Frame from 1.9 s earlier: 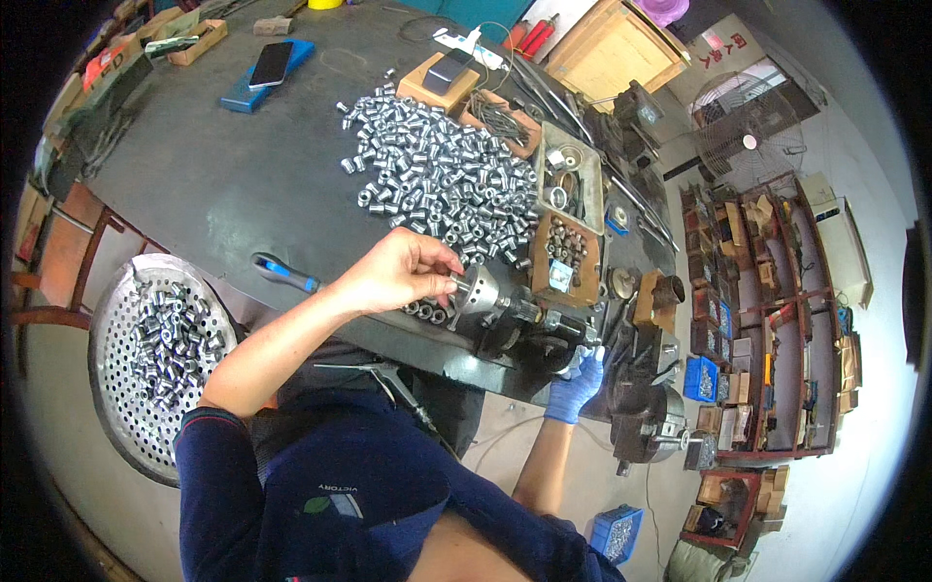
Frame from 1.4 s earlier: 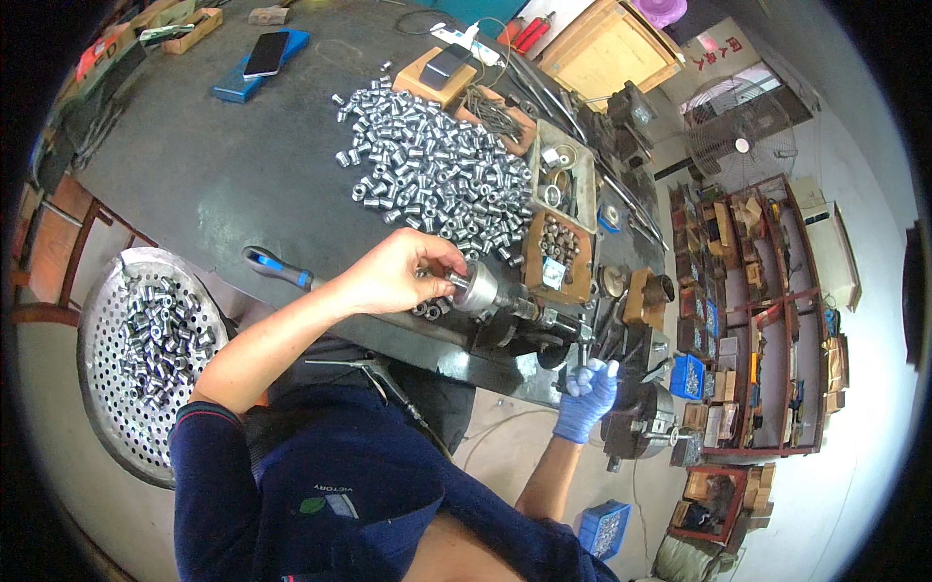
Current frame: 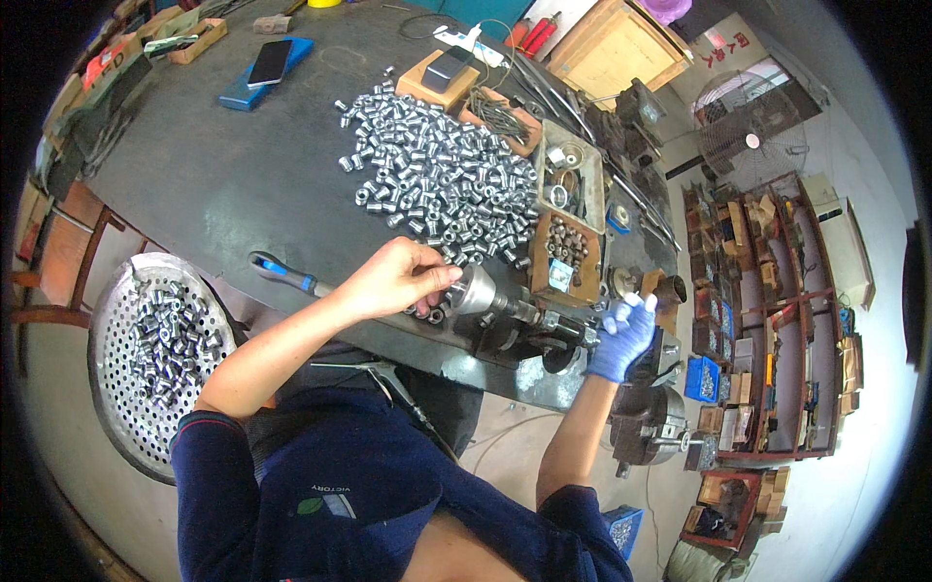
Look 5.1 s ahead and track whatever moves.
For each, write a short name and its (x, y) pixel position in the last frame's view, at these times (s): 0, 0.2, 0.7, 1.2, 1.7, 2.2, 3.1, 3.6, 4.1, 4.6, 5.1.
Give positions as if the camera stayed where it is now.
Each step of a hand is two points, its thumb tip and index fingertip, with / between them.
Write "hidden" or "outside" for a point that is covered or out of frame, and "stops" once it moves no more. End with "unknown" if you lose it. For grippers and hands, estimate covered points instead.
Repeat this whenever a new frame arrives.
small steel fitting: (453, 285) (447, 286) (426, 280) hidden hidden hidden hidden hidden hidden hidden hidden
small steel fitting: hidden hidden hidden hidden (399, 256) (454, 282) (458, 284) (458, 284) (450, 283) (304, 285) hidden
metal crank handle of tapping machine: (603, 323) (600, 354) (596, 317) (593, 361) (589, 339) (590, 340) (597, 326) (591, 331) (592, 356) (604, 335) (590, 331)
left hand: (454, 276)/(445, 293) (449, 277)/(440, 295) (417, 276)/(418, 273) (174, 330)/(166, 324) (396, 260)/(392, 249) (445, 289)/(455, 273) (447, 296)/(459, 275) (454, 294)/(462, 279) (442, 286)/(446, 274) (290, 287)/(293, 276) (278, 280)/(272, 274)
right hand: (653, 305)/(632, 303) (658, 359)/(629, 355) (627, 296)/(612, 298) (623, 371)/(606, 371) (599, 346)/(586, 334) (603, 350)/(587, 338) (642, 297)/(619, 296) (605, 302)/(592, 305) (634, 366)/(609, 365) (663, 327)/(641, 322) (602, 318)/(586, 319)

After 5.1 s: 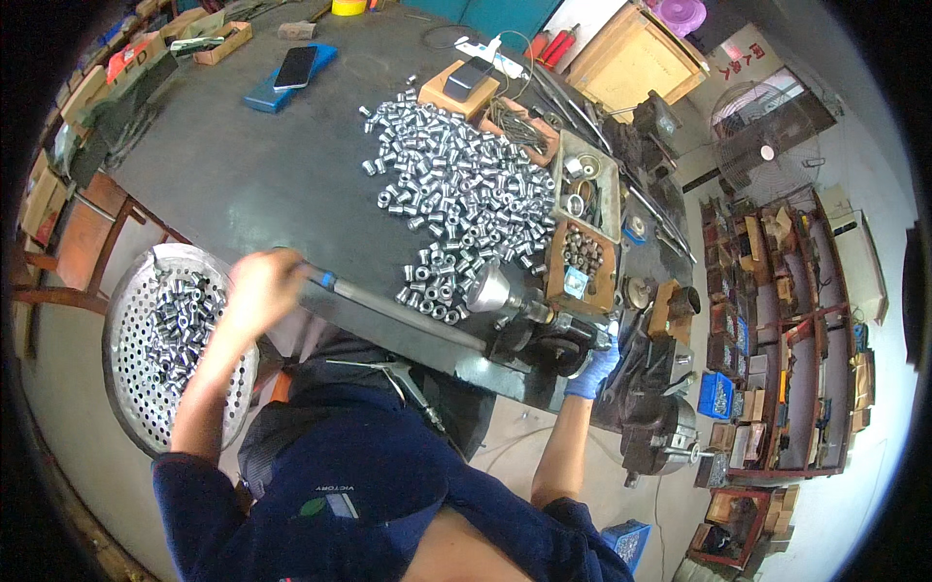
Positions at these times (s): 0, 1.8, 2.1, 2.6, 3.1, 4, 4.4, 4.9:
small steel fitting: hidden (475, 284) (468, 286) (474, 284) (475, 284) (429, 274) hidden hidden
metal crank handle of tapping machine: (603, 339) (603, 350) (605, 363) (601, 340) (603, 335) (606, 331) (603, 371) (600, 345)
left hand: (300, 273)/(295, 267) (469, 287)/(475, 284) (459, 295)/(476, 278) (462, 298)/(475, 277) (474, 283)/(472, 290) (418, 272)/(408, 285) (198, 319)/(188, 318) (395, 301)/(397, 294)
right hand: (615, 327)/(600, 328) (619, 353)/(600, 352) (657, 373)/(630, 368) (629, 318)/(607, 317) (627, 306)/(614, 305) (646, 303)/(629, 305) (644, 387)/(629, 387) (615, 348)/(598, 346)

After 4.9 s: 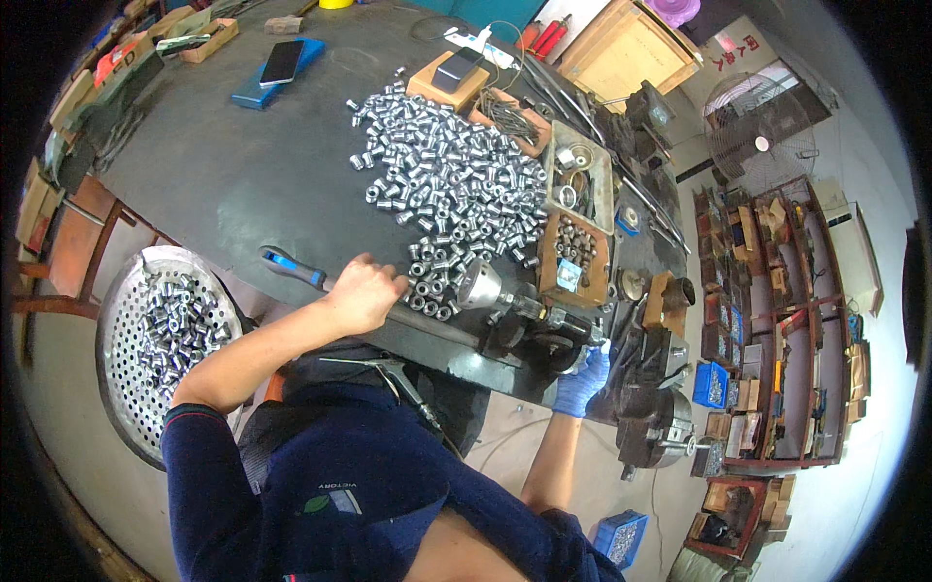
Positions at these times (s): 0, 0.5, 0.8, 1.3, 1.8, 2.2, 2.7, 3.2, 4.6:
small steel fitting: hidden (436, 281) (462, 278) (464, 281) (460, 280) (467, 279) (464, 281) (457, 282) hidden
metal crank handle of tapping machine: (596, 339) (596, 343) (598, 341) (598, 349) (603, 355) (598, 331) (595, 336) (602, 359) (595, 335)
left hand: (386, 297)/(389, 291) (426, 287)/(435, 274) (459, 284)/(467, 272) (459, 281)/(466, 277) (454, 292)/(463, 272) (459, 293)/(469, 271) (462, 286)/(467, 279) (460, 270)/(450, 290) (417, 253)/(410, 245)
right hand: (611, 342)/(594, 340) (609, 347)/(595, 332) (612, 351)/(597, 339) (620, 358)/(600, 356) (663, 359)/(633, 356) (627, 305)/(609, 304) (608, 314)/(597, 315) (658, 368)/(629, 364) (604, 337)/(594, 324)

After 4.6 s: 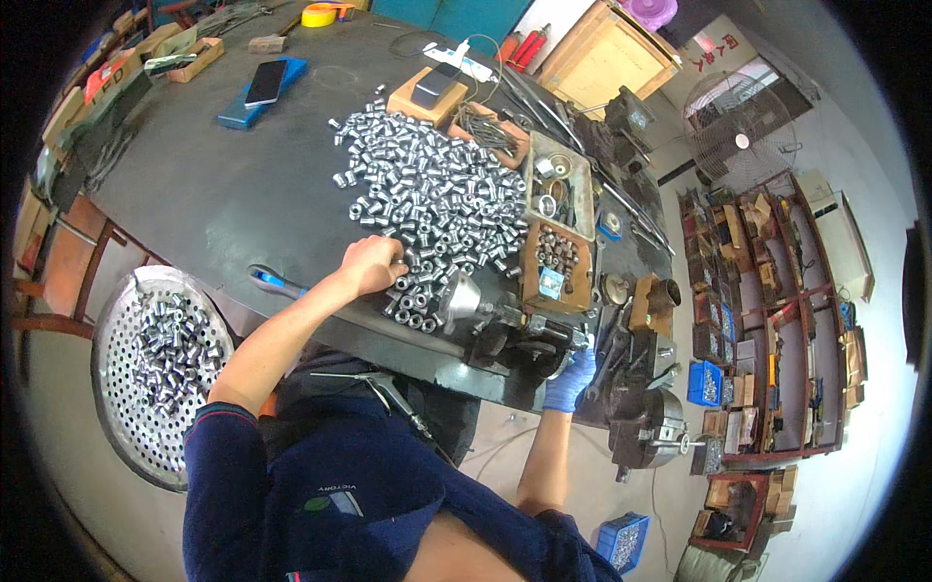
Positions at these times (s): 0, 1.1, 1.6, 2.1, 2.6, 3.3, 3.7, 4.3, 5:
small steel fitting: (403, 260) (446, 290) (445, 290) (441, 293) (445, 294) (445, 295) (445, 289) (442, 293) hidden
metal crank handle of tapping machine: (581, 342) (583, 347) (586, 363) (591, 336) (583, 349) (585, 362) (587, 334) (582, 344) (584, 361)
left hand: (402, 269)/(395, 261) (440, 294)/(448, 288) (438, 299)/(447, 287) (435, 306)/(447, 288) (437, 305)/(446, 287) (443, 291)/(442, 294) (449, 274)/(431, 305) (441, 283)/(430, 296) (259, 312)/(256, 303)
right hand: (589, 343)/(579, 331) (598, 356)/(582, 354) (621, 373)/(597, 371) (648, 311)/(628, 311) (601, 355)/(583, 354) (618, 369)/(596, 368) (616, 301)/(605, 302) (595, 338)/(579, 338) (610, 369)/(593, 372)

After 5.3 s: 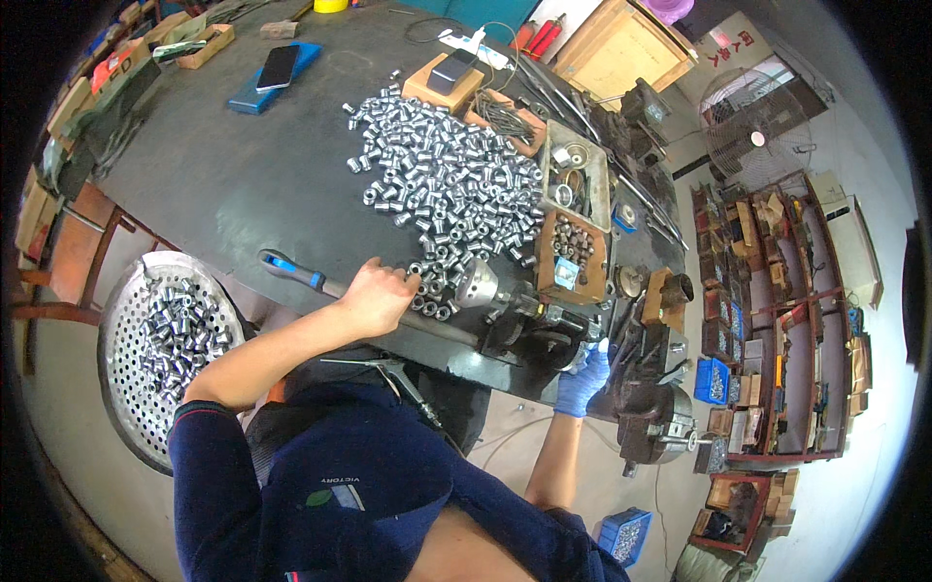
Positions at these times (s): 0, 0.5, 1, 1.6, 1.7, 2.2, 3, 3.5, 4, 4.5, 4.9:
small steel fitting: (414, 274) (419, 268) (458, 276) (458, 278) (458, 280) (455, 280) (458, 281) (460, 278) (456, 283) (209, 293) hidden
metal crank handle of tapping machine: (594, 338) (595, 340) (597, 338) (598, 353) (598, 352) (606, 344) (593, 344) (604, 322) (592, 340) (604, 350) (596, 335)
left hand: (399, 300)/(400, 289) (416, 276)/(420, 271) (456, 287)/(461, 274) (456, 287)/(462, 275) (456, 286)/(461, 277) (452, 287)/(461, 273) (454, 291)/(461, 274) (462, 269)/(449, 289) (457, 274)/(442, 292) (207, 302)/(207, 295) (236, 295)/(234, 277)
right hand: (605, 344)/(592, 338) (605, 349)/(591, 336) (609, 347)/(594, 346) (630, 367)/(606, 364) (623, 363)/(600, 362) (670, 338)/(640, 335) (613, 350)/(595, 350) (645, 292)/(629, 293) (612, 343)/(594, 342) (666, 351)/(646, 351) (608, 339)/(595, 337)

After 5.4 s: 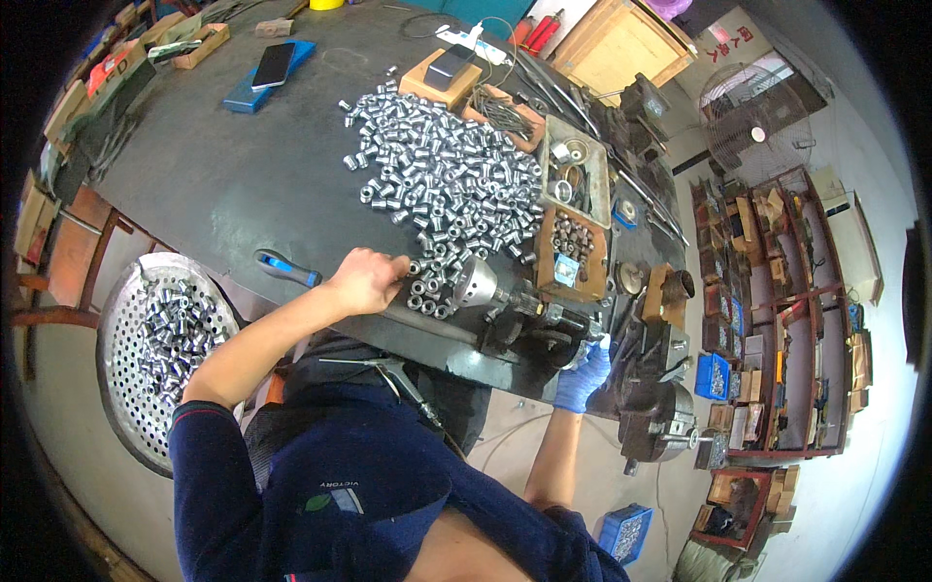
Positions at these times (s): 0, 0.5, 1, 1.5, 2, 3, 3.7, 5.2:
small steel fitting: (412, 268) (463, 276) (458, 278) (463, 280) (464, 278) (229, 285) hidden hidden
small steel fitting: hidden hidden hidden hidden hidden hidden (422, 263) (460, 279)
left hand: (399, 288)/(406, 273) (455, 283)/(465, 272) (454, 292)/(463, 271) (458, 290)/(465, 274) (461, 279)/(464, 274) (216, 294)/(214, 287) (420, 277)/(414, 263) (449, 287)/(462, 269)
right hand: (607, 344)/(593, 336) (611, 344)/(596, 331) (674, 329)/(647, 329) (609, 322)/(592, 315) (638, 290)/(621, 292) (674, 340)/(651, 333) (610, 336)/(596, 328) (661, 298)/(638, 297)

